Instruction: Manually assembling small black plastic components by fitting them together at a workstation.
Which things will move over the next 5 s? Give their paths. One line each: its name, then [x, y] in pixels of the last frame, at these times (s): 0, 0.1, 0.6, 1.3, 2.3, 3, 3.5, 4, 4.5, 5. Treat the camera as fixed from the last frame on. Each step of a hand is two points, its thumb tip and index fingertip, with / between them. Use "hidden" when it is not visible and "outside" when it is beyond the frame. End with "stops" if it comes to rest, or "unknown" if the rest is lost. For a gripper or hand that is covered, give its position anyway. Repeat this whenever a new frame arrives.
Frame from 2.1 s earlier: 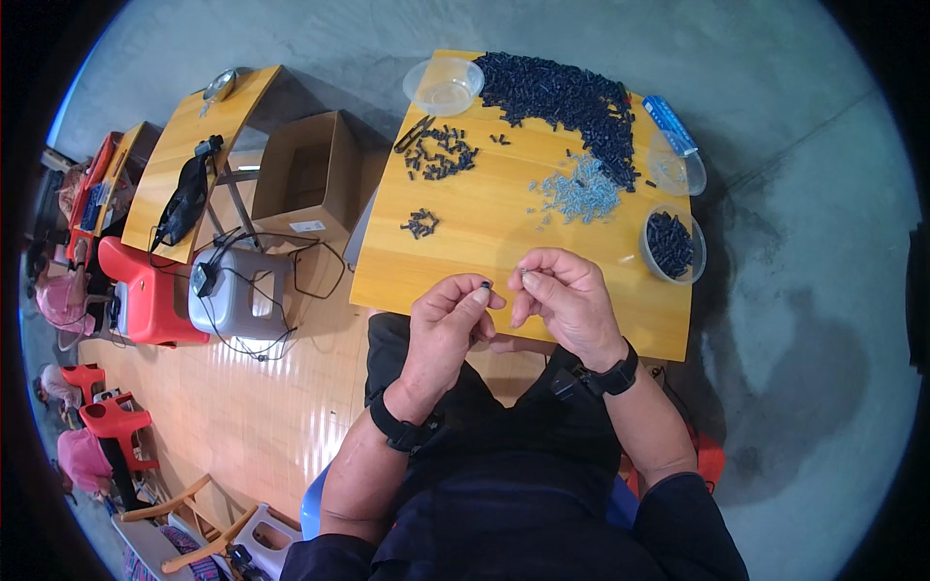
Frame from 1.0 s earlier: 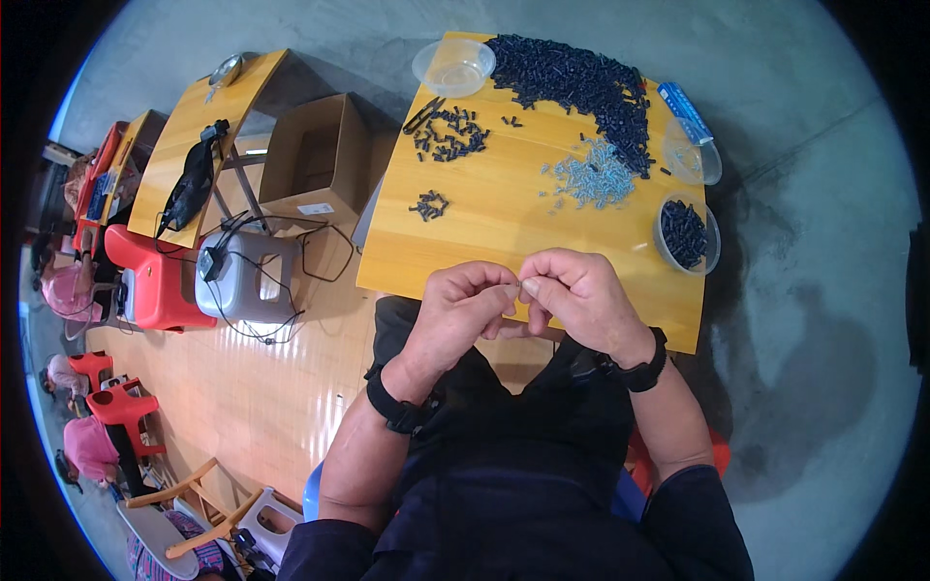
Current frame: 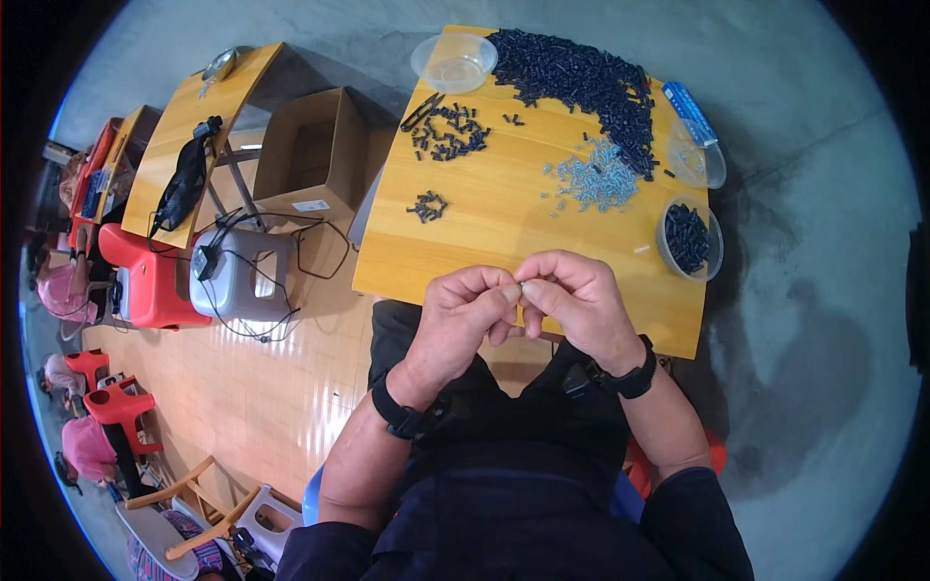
small black plastic sleeve: [517, 286] [517, 286] [505, 289] [510, 290] [510, 296] [518, 298] [530, 305] [527, 323] [526, 308] [525, 308]
left hand: [510, 285]/[515, 297] [510, 286]/[516, 297] [507, 299]/[511, 275] [500, 296]/[502, 259] [501, 297]/[499, 262] [507, 300]/[513, 270] [516, 305]/[532, 278] [520, 335]/[533, 324] [520, 316]/[530, 315] [522, 314]/[530, 312]
right hand: [529, 284]/[519, 285] [530, 285]/[520, 289] [540, 275]/[528, 278] [526, 288]/[521, 289] [525, 304]/[517, 288] [535, 308]/[518, 295] [546, 305]/[529, 296] [544, 321]/[527, 318] [541, 311]/[534, 302] [537, 313]/[535, 307]

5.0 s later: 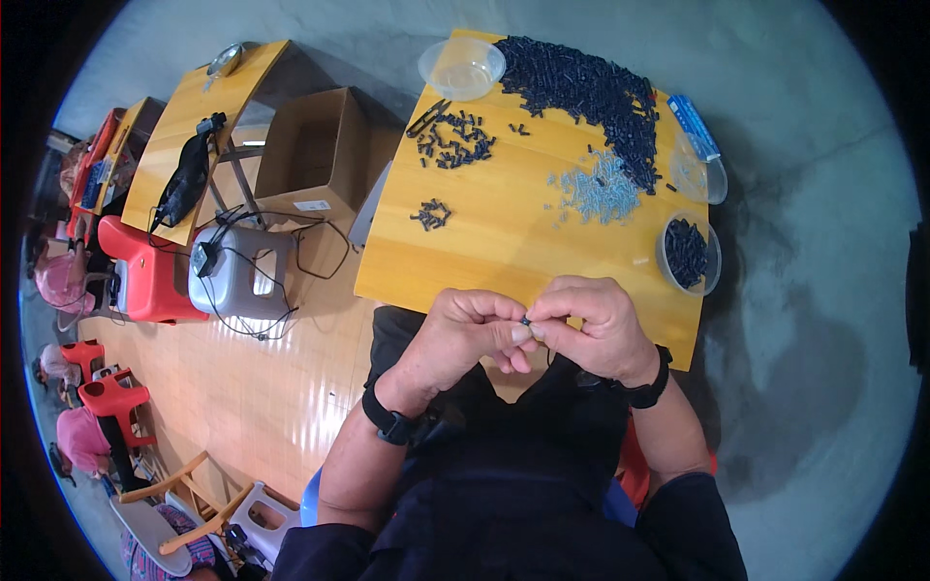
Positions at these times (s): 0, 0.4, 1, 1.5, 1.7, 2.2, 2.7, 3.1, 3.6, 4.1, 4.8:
small black plastic sleeve: [526, 321] [523, 328] [492, 287] [487, 282] [483, 274] [500, 285] [514, 309] [519, 321] [527, 318] stops
small black plastic plug: hidden hidden hidden hidden hidden [512, 278] [519, 299] [527, 304] [540, 312] [542, 314] [536, 320]
left hand: [523, 327]/[530, 325] [523, 331]/[529, 333] [490, 293]/[492, 292] [486, 286]/[489, 285] [482, 280]/[485, 276] [498, 291]/[506, 281] [512, 319]/[517, 316] [517, 331]/[520, 323] [523, 325]/[531, 321] [528, 328]/[534, 330] [524, 332]/[532, 329]
right hand: [538, 327]/[536, 321] [537, 333]/[531, 328] [488, 164]/[496, 160] [491, 166]/[498, 168] [501, 177]/[506, 182] [519, 266]/[513, 276] [529, 297]/[519, 301] [528, 307]/[522, 317] [554, 306]/[544, 312] [555, 309]/[544, 314] [550, 317]/[541, 323]

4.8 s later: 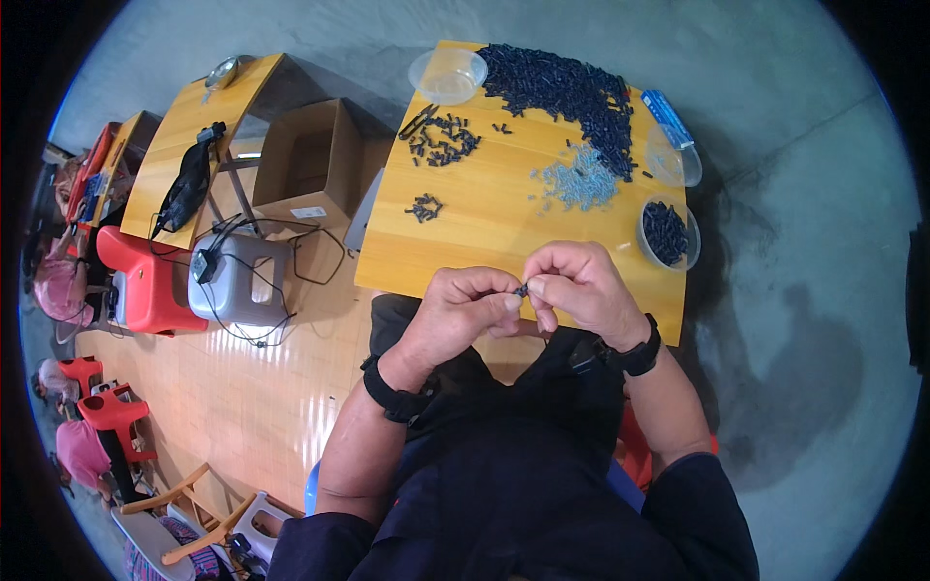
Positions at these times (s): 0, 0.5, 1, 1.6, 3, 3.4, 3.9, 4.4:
small black plastic sleeve: [520, 292] [523, 293] [527, 279] [528, 275] [526, 284] stops
left hand: [515, 299]/[522, 298] [520, 299]/[530, 302] [524, 286]/[537, 286] [524, 281]/[532, 280] [524, 300]/[531, 295] [525, 302]/[533, 301] [522, 298]/[533, 287] [524, 303]/[529, 295]
right hand: [538, 282]/[529, 289] [534, 285]/[522, 289] [540, 268]/[532, 274] [540, 257]/[531, 266] [534, 246]/[532, 324] [530, 254]/[537, 325] [538, 265]/[531, 270] [535, 277]/[530, 282]

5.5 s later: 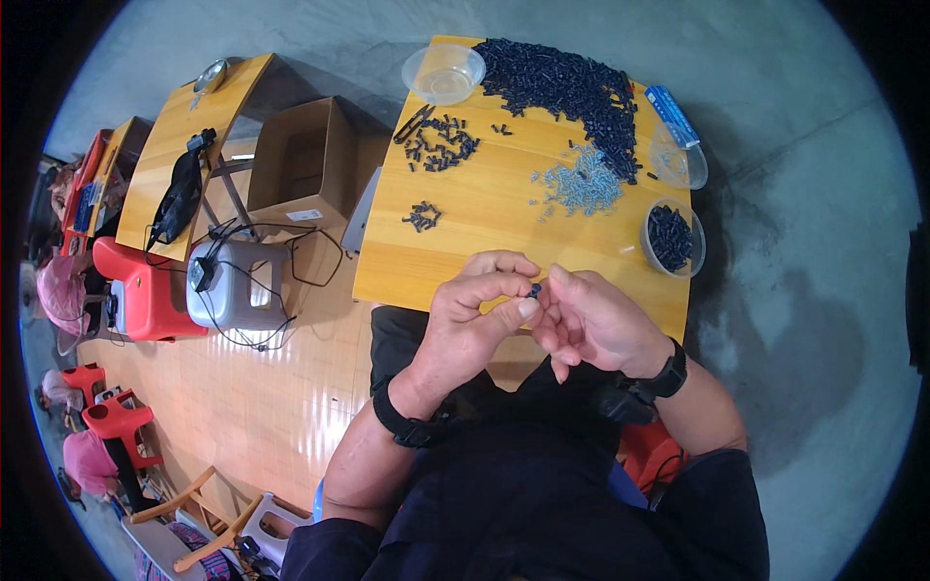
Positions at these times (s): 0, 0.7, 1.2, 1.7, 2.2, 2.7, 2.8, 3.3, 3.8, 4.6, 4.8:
small black plastic sleeve: [533, 293] [535, 320] [533, 312] [531, 316] [529, 320] [528, 324] [528, 329] hidden hidden hidden hidden
left hand: [532, 306]/[534, 301] [536, 328]/[545, 315] [538, 325]/[547, 316] [535, 325]/[548, 312] [535, 338]/[547, 318] [527, 338]/[531, 335] [526, 339]/[530, 340] [524, 355]/[538, 349] [502, 297]/[496, 284] [470, 261]/[463, 238] [473, 260]/[466, 236]
right hand: [558, 259]/[540, 315] [537, 281]/[544, 346] [534, 274]/[547, 343] [520, 284]/[541, 335] [523, 305]/[516, 338] [546, 288]/[535, 352] [541, 295]/[533, 355] [525, 330]/[529, 365] [665, 246]/[658, 261] [652, 209]/[654, 212] [624, 191]/[625, 193]

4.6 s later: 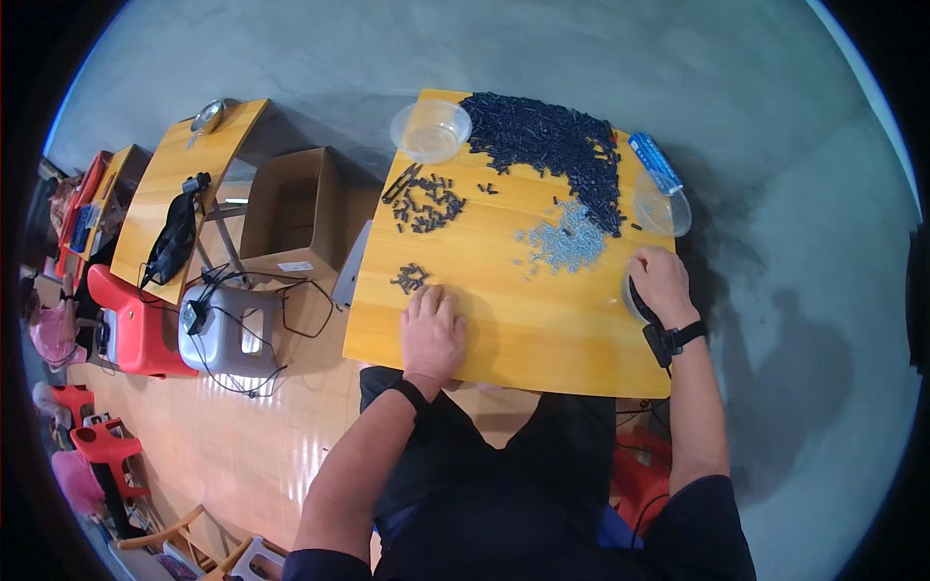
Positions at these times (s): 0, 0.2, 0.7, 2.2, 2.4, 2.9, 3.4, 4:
right hand: [637, 261]/[638, 263] [609, 245]/[609, 247] [547, 186]/[543, 186] [483, 195]/[482, 195] [480, 194]/[480, 196] [473, 203]/[473, 203] [465, 214]/[465, 212] [458, 209]/[468, 203]

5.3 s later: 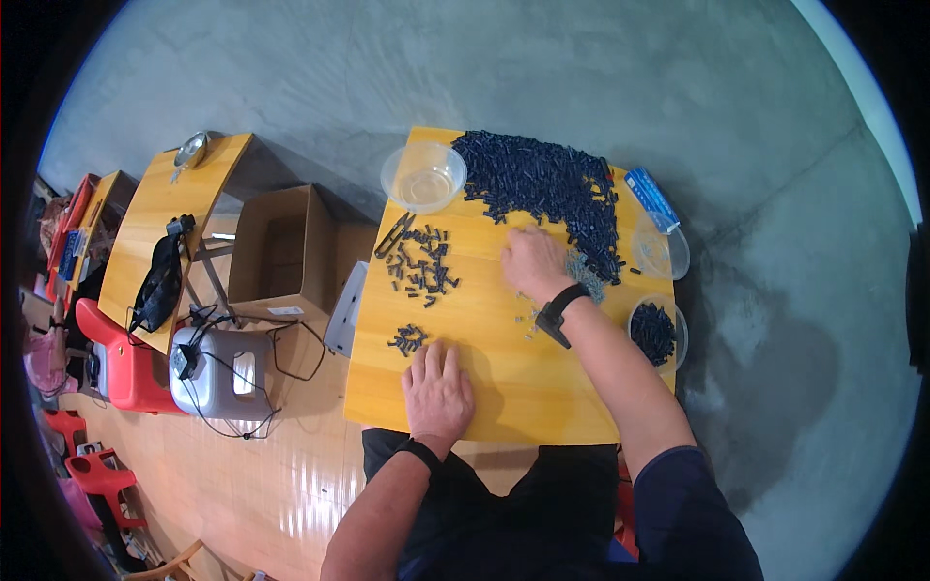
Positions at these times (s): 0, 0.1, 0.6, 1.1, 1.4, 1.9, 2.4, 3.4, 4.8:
right hand: [510, 251]/[515, 247] [523, 235]/[532, 227] [539, 220]/[548, 209] [523, 218]/[530, 203] [511, 207]/[505, 188] [539, 206]/[533, 197] [534, 220]/[557, 212] [524, 235]/[539, 218] [540, 312]/[539, 301]

